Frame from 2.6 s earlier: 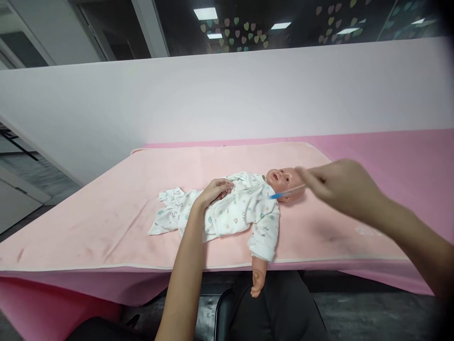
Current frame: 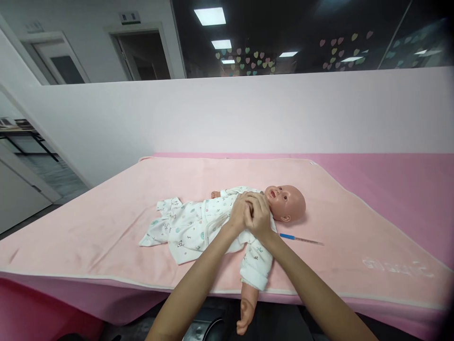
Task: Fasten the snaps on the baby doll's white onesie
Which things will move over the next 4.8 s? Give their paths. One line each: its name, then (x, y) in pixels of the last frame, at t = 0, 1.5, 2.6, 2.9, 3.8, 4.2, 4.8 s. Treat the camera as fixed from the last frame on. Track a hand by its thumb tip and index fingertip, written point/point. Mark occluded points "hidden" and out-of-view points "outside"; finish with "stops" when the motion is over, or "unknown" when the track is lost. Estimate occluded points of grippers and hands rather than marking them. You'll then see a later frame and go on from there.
right hand: (247, 205)/(242, 201) (260, 199)/(256, 193) (267, 201)/(259, 198) (267, 202)/(260, 198) (249, 210)/(243, 199) (247, 213)/(241, 200) (248, 209)/(241, 200)

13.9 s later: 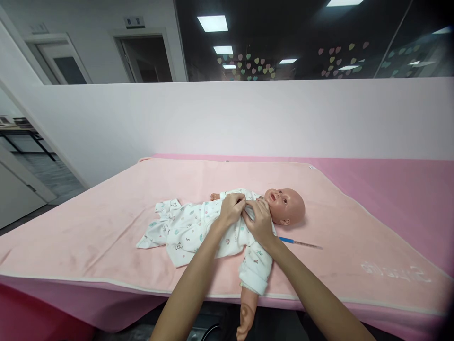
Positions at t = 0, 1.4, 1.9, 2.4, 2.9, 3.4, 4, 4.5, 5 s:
thermometer with blue end: (301, 243) (301, 243) (301, 243) (301, 243) (301, 243) (301, 243) (301, 243) (301, 243) (287, 214)
left hand: (243, 203)/(240, 208) (242, 206)/(241, 205) (243, 206)/(241, 205) (243, 209)/(243, 207) (233, 206)/(232, 209) (251, 201)/(253, 202) (255, 217)/(256, 210) unknown
right hand: (244, 209)/(243, 206) (245, 209)/(242, 206) (246, 209)/(244, 206) (247, 207)/(247, 208) (251, 204)/(250, 204) (263, 199)/(261, 197) (263, 199)/(259, 197) (319, 246)/(320, 233) (313, 229)/(310, 225)

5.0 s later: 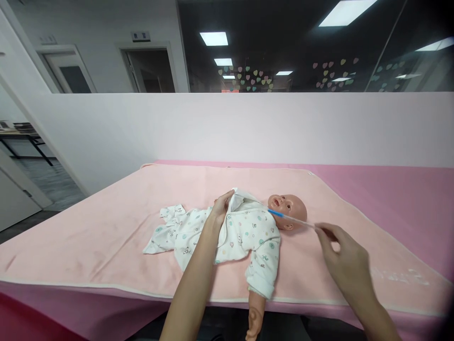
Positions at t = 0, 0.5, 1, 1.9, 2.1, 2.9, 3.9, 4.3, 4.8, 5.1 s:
thermometer with blue end: (292, 219) (249, 198) hidden hidden hidden hidden hidden hidden hidden hidden
left hand: (236, 191)/(239, 195) (241, 200)/(245, 192) (237, 211)/(247, 190) (252, 211)/(249, 215) (252, 210)/(244, 213) (251, 212)/(242, 215) (239, 204)/(241, 187) (247, 217)/(254, 204) (221, 194)/(222, 192) (239, 197)/(236, 192)
right hand: (317, 233)/(314, 229) (255, 199)/(253, 199) (234, 217)/(232, 218) (231, 225)/(232, 233) (232, 227)/(233, 234) (236, 221)/(231, 219) (244, 215)/(238, 214) (263, 206)/(256, 201) (259, 209)/(251, 207) (290, 193)/(283, 190)

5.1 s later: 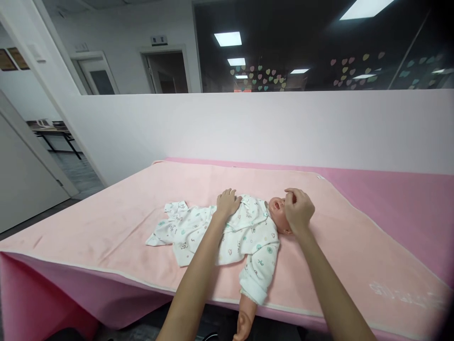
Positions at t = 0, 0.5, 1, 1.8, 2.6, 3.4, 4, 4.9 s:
left hand: (239, 198)/(237, 192) (242, 199)/(235, 204) stops
right hand: (291, 196)/(284, 192) (297, 197)/(284, 202) (305, 191)/(307, 187) (293, 195)/(288, 197) (295, 196)/(291, 197) (297, 196)/(298, 201) (298, 197)/(296, 191) (298, 197)/(294, 193)

